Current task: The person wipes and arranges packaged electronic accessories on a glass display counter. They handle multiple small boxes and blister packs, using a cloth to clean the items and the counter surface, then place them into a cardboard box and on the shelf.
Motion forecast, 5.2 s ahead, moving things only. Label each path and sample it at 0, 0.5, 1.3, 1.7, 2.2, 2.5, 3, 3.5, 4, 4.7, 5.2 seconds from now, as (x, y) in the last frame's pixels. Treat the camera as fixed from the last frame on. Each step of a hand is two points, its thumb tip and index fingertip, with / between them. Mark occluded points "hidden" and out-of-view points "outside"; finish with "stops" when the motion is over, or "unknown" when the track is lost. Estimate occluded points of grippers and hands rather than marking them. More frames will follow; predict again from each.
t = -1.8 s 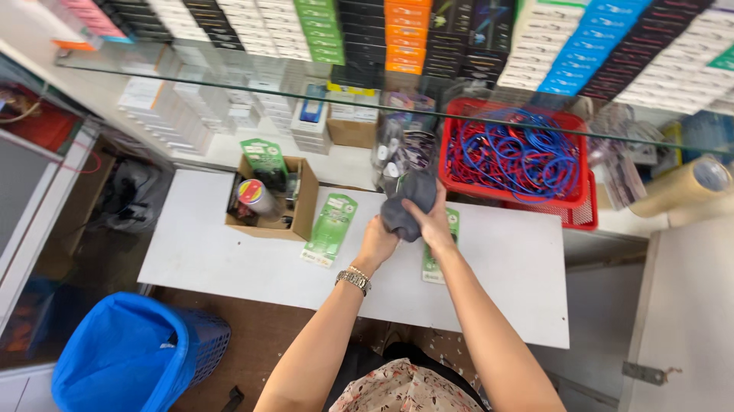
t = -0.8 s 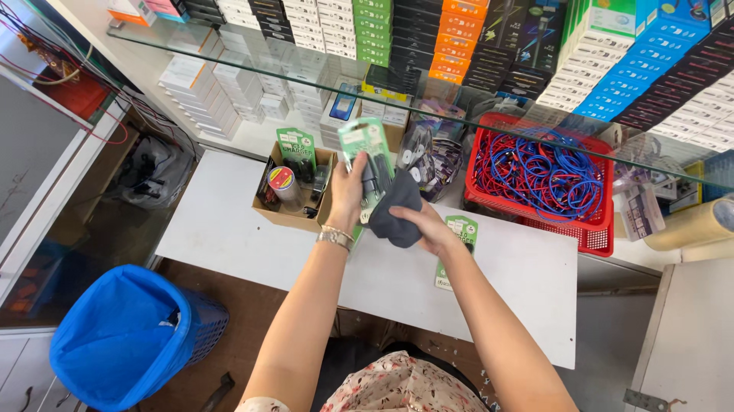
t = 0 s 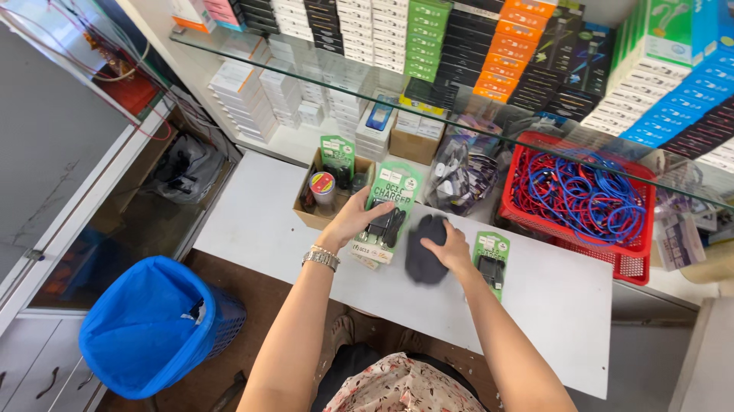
dark gray cloth: (427, 250) (423, 260) (423, 260) (423, 260) (423, 260) (423, 260) (424, 261) (429, 205) (452, 204) (477, 191) (430, 206)
green charger blister pack: (387, 211) (396, 134) (341, 166) (343, 173) stops
green charger blister pack: (491, 265) (491, 265) (491, 265) (491, 265) (491, 265) (490, 253) (400, 214) (414, 187) (421, 180) (429, 200) (408, 177)
left hand: (393, 205)/(390, 196) (345, 176)/(333, 161) (337, 209)/(321, 186) (395, 184)/(393, 173) (471, 261)/(469, 248) (472, 254)/(461, 249) (372, 202)/(410, 205) (402, 192)/(431, 194) (400, 174)/(432, 173) (418, 199)/(422, 188) (425, 183)/(411, 161)
right hand: (423, 234)/(435, 219) (424, 134)/(424, 130) (355, 151)/(357, 146) (403, 181)/(404, 176) (471, 282)/(508, 263) (472, 263)/(507, 245) (410, 285)/(410, 249) (429, 217)/(436, 193) (441, 218)/(464, 196) (478, 183)/(470, 178) (451, 184)/(433, 178)

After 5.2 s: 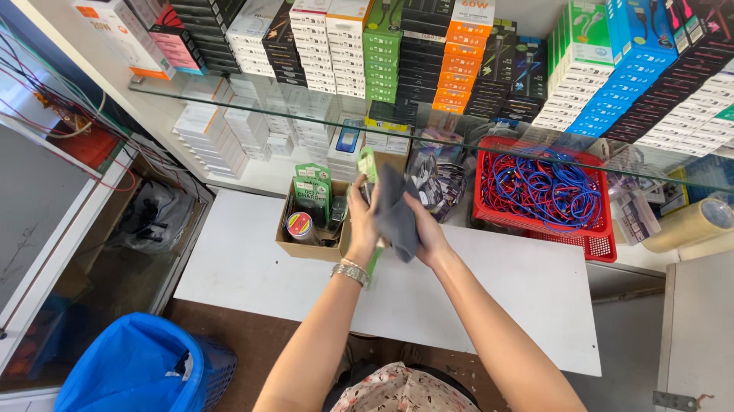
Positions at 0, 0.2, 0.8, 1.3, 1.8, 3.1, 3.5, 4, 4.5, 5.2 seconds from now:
dark gray cloth: (395, 213) (407, 187) (400, 266) (400, 266) (400, 266) (400, 266) (400, 266) (400, 266) (400, 266) hidden
green charger blister pack: (368, 189) (390, 187) (334, 172) (302, 193) (288, 202) (366, 199) (539, 272) outside outside outside
open cardboard box of accessories: (314, 220) (314, 220) (314, 220) (314, 220) (314, 220) (377, 216) (529, 283) (725, 330) outside outside
left hand: (386, 192)/(369, 174) (392, 204)/(382, 179) (356, 193)/(308, 150) (295, 232)/(287, 212) (296, 240)/(285, 218) (334, 220)/(334, 207) (488, 282)/(486, 262) (677, 302)/(674, 282) outside outside
right hand: (410, 189)/(393, 186) (419, 179)/(399, 180) (376, 198)/(378, 187) (316, 186)/(322, 173) (307, 199)/(308, 195) (409, 244)/(412, 218) (565, 327)/(567, 297) outside outside outside

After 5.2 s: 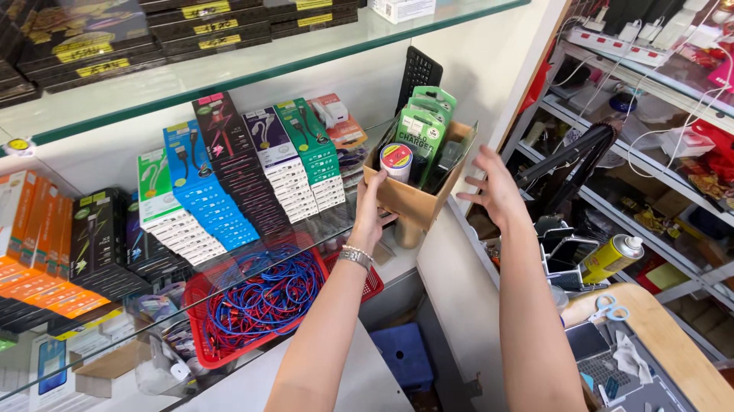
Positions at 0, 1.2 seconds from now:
green charger blister pack: (415, 140) (401, 84)
open cardboard box of accessories: (420, 167) (394, 98)
left hand: (381, 175)/(370, 173) (390, 145)/(360, 120)
right hand: (478, 155)/(483, 146) (447, 92)/(438, 93)

